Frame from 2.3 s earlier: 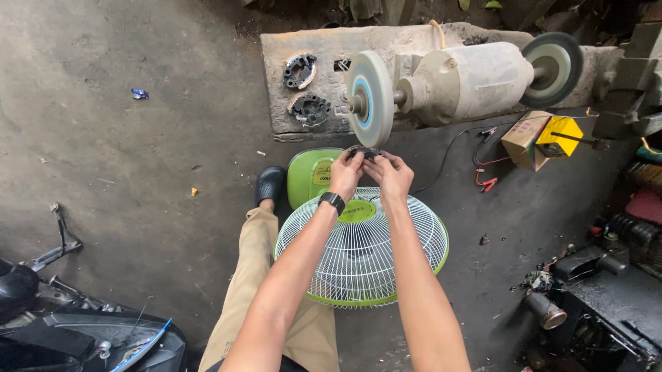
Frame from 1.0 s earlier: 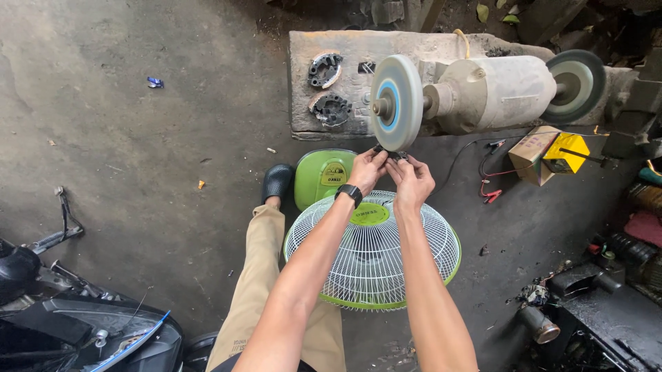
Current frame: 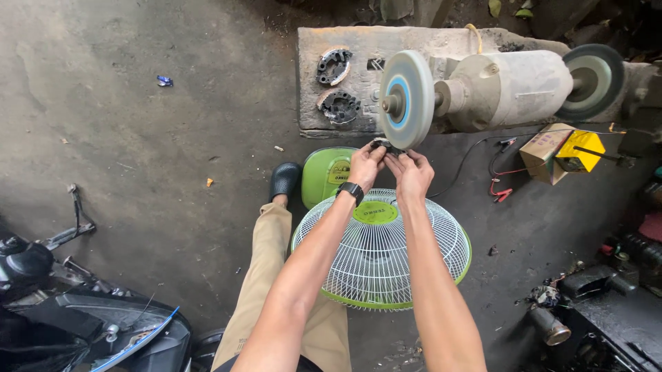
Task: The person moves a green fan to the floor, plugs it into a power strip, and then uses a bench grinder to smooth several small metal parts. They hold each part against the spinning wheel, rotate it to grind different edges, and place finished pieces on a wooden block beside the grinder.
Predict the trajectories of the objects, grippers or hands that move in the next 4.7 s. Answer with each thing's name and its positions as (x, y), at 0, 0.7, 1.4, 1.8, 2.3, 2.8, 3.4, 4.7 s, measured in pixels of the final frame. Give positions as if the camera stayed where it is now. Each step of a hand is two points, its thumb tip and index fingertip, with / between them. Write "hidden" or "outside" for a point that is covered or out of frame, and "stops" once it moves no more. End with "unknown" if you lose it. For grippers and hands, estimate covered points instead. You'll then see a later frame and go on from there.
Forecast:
curved metal clutch shoe: (386, 146) (396, 151) (373, 152) (375, 161) (394, 149) (375, 174) (388, 151) (405, 150)
left hand: (383, 147)/(386, 142) (391, 150)/(396, 146) (365, 156)/(366, 142) (371, 166)/(373, 154) (387, 153)/(388, 146) (372, 182)/(370, 156) (376, 152)/(372, 145) (388, 146)/(386, 145)
right hand: (404, 154)/(404, 150) (411, 159)/(413, 155) (389, 162)/(389, 155) (393, 169)/(393, 163) (412, 150)/(415, 149) (379, 183)/(378, 169) (391, 155)/(389, 148) (405, 152)/(403, 146)

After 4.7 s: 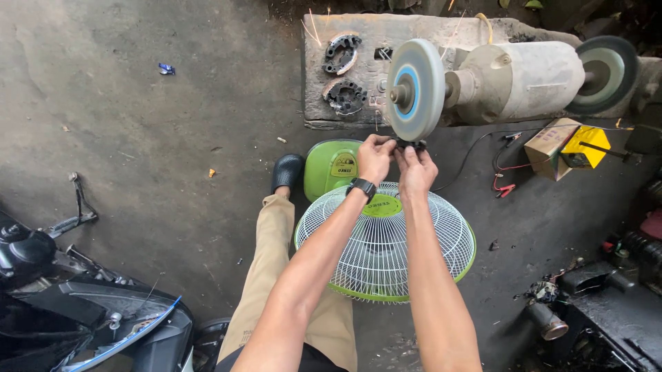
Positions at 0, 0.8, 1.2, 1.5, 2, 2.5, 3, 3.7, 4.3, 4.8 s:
curved metal clutch shoe: (410, 145) (394, 171) (366, 183) (340, 120) (354, 91) stops
curved metal clutch shoe: (353, 98) (353, 98) (352, 89) (301, 129) (358, 162) (387, 139) (390, 132) (405, 138) (408, 138) (410, 135)
left hand: (391, 141)/(389, 139) (363, 161)/(360, 155) (351, 109)/(352, 103) (289, 125)/(294, 121) (349, 151)/(351, 150) (383, 141)/(380, 133) (385, 135)/(387, 128) (399, 138)/(402, 133) (403, 141)/(406, 135) (402, 139)/(402, 131)
right hand: (409, 147)/(407, 141) (396, 172)/(386, 169) (368, 182)/(357, 187) (340, 119)/(332, 124) (366, 168)/(365, 164) (404, 147)/(404, 142) (408, 140)/(409, 136) (417, 146)/(420, 142) (424, 144)/(427, 141) (428, 137)/(432, 135)

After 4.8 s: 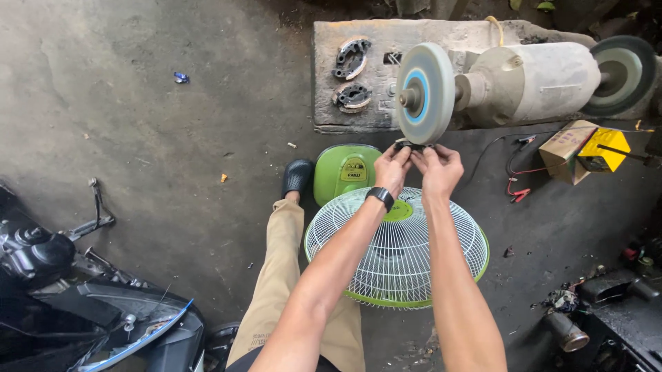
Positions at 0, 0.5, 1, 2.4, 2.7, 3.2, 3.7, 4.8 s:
curved metal clutch shoe: (412, 146) (403, 147) (404, 147) (400, 146) (410, 149) (422, 150) (417, 150) (354, 164)
left hand: (404, 149)/(404, 141) (400, 150)/(399, 144) (400, 151)/(397, 143) (385, 145)/(383, 144) (394, 145)/(393, 144) (401, 150)/(400, 149) (402, 155)/(399, 153) (357, 112)/(357, 97)
right hand: (430, 148)/(434, 146) (422, 147)/(428, 144) (424, 149)/(429, 145) (404, 147)/(400, 145) (414, 150)/(413, 145) (423, 153)/(422, 146) (419, 150)/(414, 148) (352, 162)/(347, 168)

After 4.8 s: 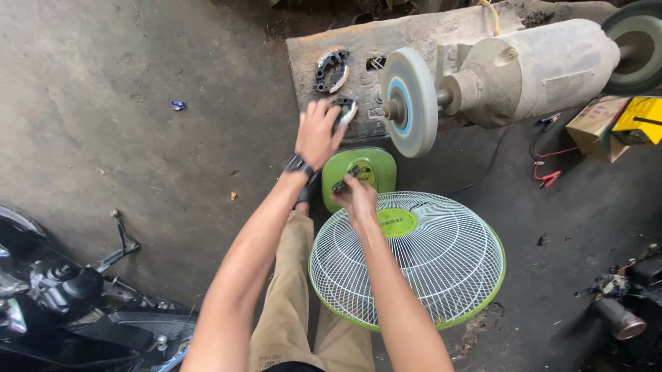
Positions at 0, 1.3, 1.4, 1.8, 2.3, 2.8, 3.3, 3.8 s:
curved metal clutch shoe: (344, 183) (333, 136) (337, 119) stops
curved metal clutch shoe: (333, 105) (274, 178) (270, 189) (351, 188) (392, 163) (393, 153) (403, 154) (416, 153)
left hand: (342, 128)/(339, 113) (277, 179)/(267, 176) (268, 197)/(261, 192) (348, 188)/(348, 181) (392, 166)/(389, 152) (392, 155)/(395, 152) (400, 154)/(403, 152) (411, 153)/(415, 150)
right hand: (345, 177)/(342, 182) (335, 123)/(335, 124) (336, 131)/(347, 131) (363, 192)/(362, 187) (410, 172)/(410, 165) (411, 161)/(413, 155) (418, 164)/(421, 156) (428, 164)/(433, 157)

